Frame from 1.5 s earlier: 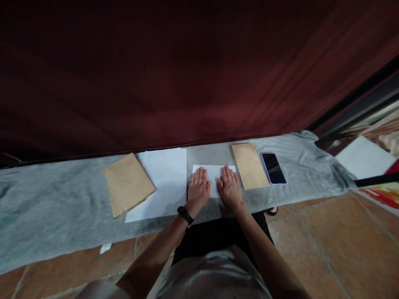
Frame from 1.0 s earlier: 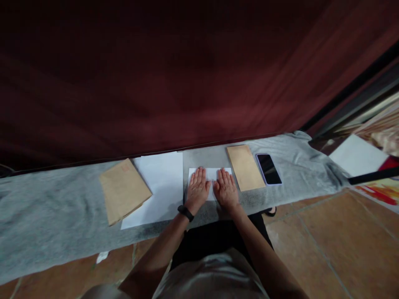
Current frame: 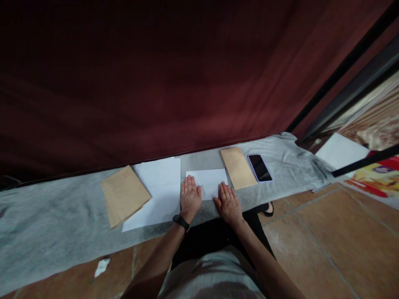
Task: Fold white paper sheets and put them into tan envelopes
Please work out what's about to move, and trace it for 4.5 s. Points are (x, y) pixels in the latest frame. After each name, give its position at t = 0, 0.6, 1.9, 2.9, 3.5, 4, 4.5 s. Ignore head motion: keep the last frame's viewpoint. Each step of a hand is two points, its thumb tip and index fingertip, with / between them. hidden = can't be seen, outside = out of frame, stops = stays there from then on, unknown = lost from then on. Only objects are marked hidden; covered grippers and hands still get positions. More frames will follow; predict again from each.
left hand: (200, 188)/(195, 177) (202, 196)/(199, 183) (193, 186)/(190, 183) (198, 191)/(187, 177) (202, 194)/(204, 181) (201, 190)/(197, 179) (209, 187)/(208, 174)
right hand: (216, 199)/(220, 186) (217, 197)/(220, 185) (214, 186)/(218, 175) (218, 191)/(218, 193) (210, 198)/(208, 187) (216, 196)/(218, 183) (206, 183)/(204, 174)

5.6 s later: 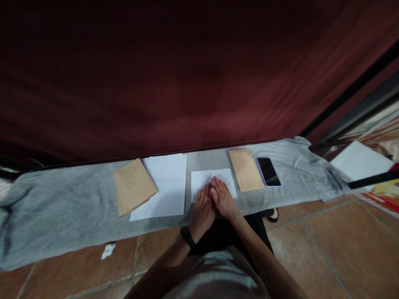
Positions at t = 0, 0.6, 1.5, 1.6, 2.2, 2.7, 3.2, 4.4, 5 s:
left hand: (212, 203)/(213, 188) (206, 209)/(200, 195) (212, 205)/(209, 190) (209, 204)/(205, 189) (214, 192)/(215, 179) (203, 186)/(200, 175) (213, 186)/(212, 174) (211, 184)/(210, 173) (213, 192)/(211, 178)
right hand: (212, 192)/(211, 181) (223, 207)/(228, 192) (218, 203)/(220, 190) (220, 202)/(224, 189) (213, 189)/(213, 179) (221, 187)/(226, 177) (216, 181)/(216, 173) (215, 183)/(216, 174) (218, 182)/(222, 172)

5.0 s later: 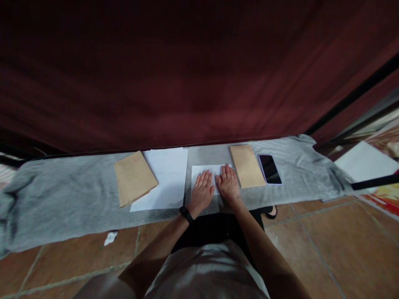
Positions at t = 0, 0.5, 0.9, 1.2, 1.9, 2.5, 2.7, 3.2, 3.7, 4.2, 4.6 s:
left hand: (212, 186)/(211, 173) (204, 193)/(203, 180) (205, 193)/(203, 180) (210, 197)/(212, 185) (213, 204)/(212, 189) (210, 202)/(213, 190) (210, 197)/(212, 186) (213, 179)/(215, 169) (207, 176)/(205, 166) (207, 180)/(205, 168) (209, 182)/(208, 170)
right hand: (217, 177)/(222, 167) (218, 178)/(222, 168) (212, 201)/(212, 189) (215, 202)/(215, 189) (223, 210)/(225, 193) (213, 196)/(212, 184) (214, 196)/(213, 185) (215, 196)/(213, 186) (218, 192)/(221, 181) (213, 177)/(216, 168) (215, 178)/(220, 168)

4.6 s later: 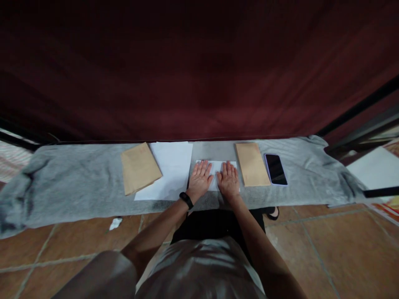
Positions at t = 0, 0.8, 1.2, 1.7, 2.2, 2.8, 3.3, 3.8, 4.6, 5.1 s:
left hand: (213, 177)/(212, 165) (214, 186)/(216, 175) (214, 186)/(216, 175) (212, 188)/(212, 175) (211, 188)/(211, 176) (222, 185)/(221, 173) (222, 175)/(221, 165) (221, 181)/(222, 171) (218, 199)/(222, 187) (217, 202)/(218, 191)
right hand: (219, 174)/(224, 164) (219, 175)/(224, 165) (219, 186)/(222, 175) (225, 189)/(228, 178) (218, 195)/(219, 184) (220, 196)/(221, 184) (220, 195)/(221, 183) (220, 196)/(222, 183) (221, 197)/(222, 184) (217, 187)/(215, 178)

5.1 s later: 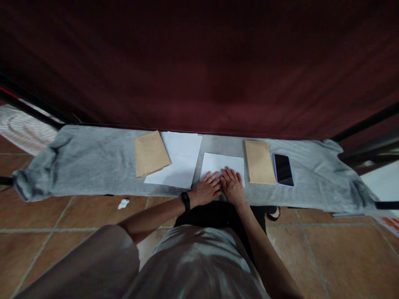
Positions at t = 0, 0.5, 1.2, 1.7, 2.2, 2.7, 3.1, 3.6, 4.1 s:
folded white paper sheet: (223, 169) (223, 169) (223, 169) (221, 168) (222, 169) (223, 170) (233, 164) (222, 170) (222, 169)
left hand: (221, 193)/(223, 184) (220, 195)/(225, 183) (218, 167)/(217, 156) (218, 162)/(217, 155) (217, 162)/(217, 157) (217, 157)/(215, 157) (214, 157)/(214, 156) (209, 165)/(207, 150) (210, 165)/(212, 151)
right hand: (223, 179)/(221, 171) (224, 170)/(224, 161) (226, 171)/(230, 161) (228, 185)/(233, 173) (228, 185)/(233, 174) (225, 191)/(225, 174) (239, 175)/(234, 170) (236, 183)/(241, 175) (227, 184)/(227, 173)

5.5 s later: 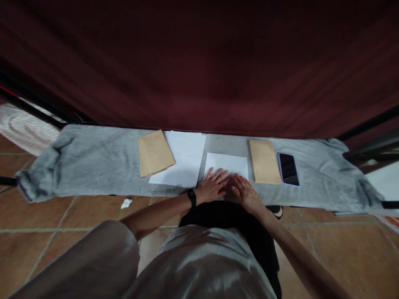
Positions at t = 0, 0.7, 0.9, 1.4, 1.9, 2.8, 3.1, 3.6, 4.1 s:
left hand: (227, 193)/(230, 180) (228, 199)/(230, 183) (228, 199)/(230, 183) (228, 199)/(229, 185) (228, 199)/(231, 184) (225, 191)/(230, 179) (226, 184)/(231, 174) (227, 171)/(231, 162) (229, 169)/(228, 158)
right hand: (232, 189)/(231, 178) (225, 168)/(225, 160) (224, 163)/(225, 155) (226, 181)/(225, 169) (227, 193)/(229, 179) (226, 195)/(225, 184) stops

